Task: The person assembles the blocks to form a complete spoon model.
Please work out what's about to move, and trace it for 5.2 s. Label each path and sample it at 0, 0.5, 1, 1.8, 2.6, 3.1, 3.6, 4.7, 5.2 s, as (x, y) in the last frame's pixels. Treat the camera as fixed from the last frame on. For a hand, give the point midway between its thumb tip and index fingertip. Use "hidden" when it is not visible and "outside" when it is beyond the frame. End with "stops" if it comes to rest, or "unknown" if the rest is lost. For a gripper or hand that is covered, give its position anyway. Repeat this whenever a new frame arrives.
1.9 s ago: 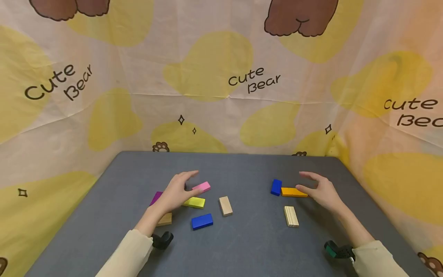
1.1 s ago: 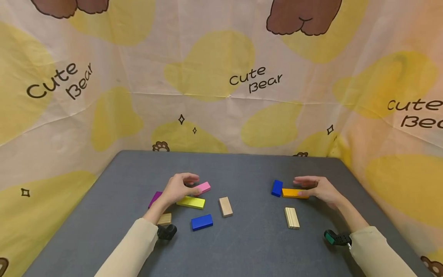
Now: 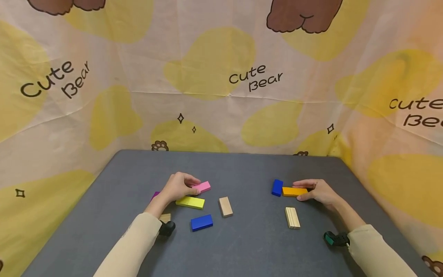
long orange block: (295, 192) (283, 185) (256, 199) (255, 202) (252, 204) (248, 204) stops
pink block: (202, 187) (201, 186) (201, 186) (202, 187) (202, 187) (202, 187) (202, 187) (202, 186) (218, 180)
left hand: (197, 188) (197, 187) (197, 187) (197, 187) (197, 187) (198, 188) (198, 187) (199, 188) (214, 182)
right hand: (293, 192) (281, 186) (254, 200) (258, 201) (250, 201) (245, 203) (246, 203) (245, 210) (245, 209)

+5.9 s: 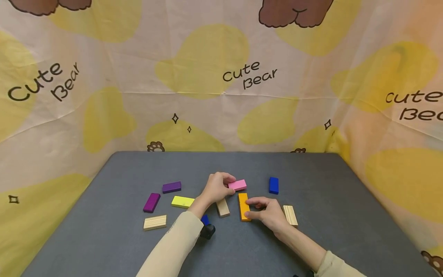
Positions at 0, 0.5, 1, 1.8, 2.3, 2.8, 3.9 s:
left hand: (233, 186) (234, 187) (237, 190) (235, 191) (238, 194) stops

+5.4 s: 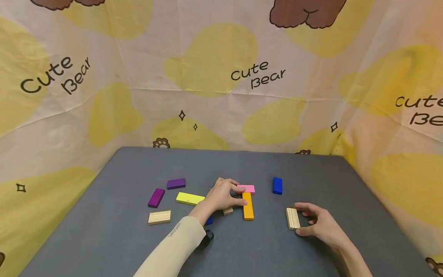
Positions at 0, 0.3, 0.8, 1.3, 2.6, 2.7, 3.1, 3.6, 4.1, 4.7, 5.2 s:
striped wooden block: (293, 219) (293, 219) (292, 218) (290, 219) (253, 232) (251, 234) (250, 235) (251, 235) (249, 233) stops
right hand: (292, 218) (292, 219) (292, 218) (289, 218) (253, 234) (252, 236) (250, 238) (250, 238) (248, 236) (248, 233) (244, 234)

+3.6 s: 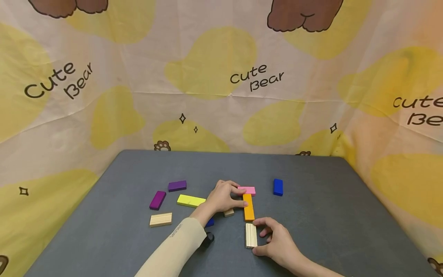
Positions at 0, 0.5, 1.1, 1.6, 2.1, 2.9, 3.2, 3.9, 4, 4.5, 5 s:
right hand: (250, 239) (249, 237) (249, 234) (244, 235) (245, 234) (247, 234) (248, 234) (266, 201) (272, 194) (277, 188) (279, 189)

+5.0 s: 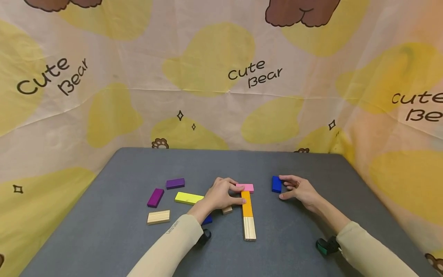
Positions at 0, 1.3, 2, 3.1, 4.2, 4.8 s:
blue block: (277, 184) (277, 184) (276, 185) (260, 229) (253, 254) (251, 252)
right hand: (277, 187) (277, 186) (276, 186) (260, 229) (251, 253) (250, 249)

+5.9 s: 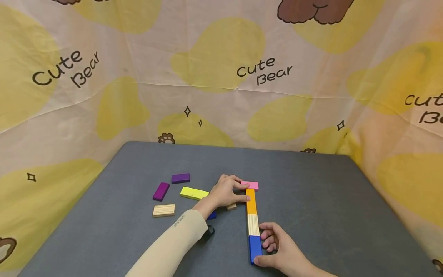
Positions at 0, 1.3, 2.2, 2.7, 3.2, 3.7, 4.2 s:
right hand: (255, 243) (251, 229) stops

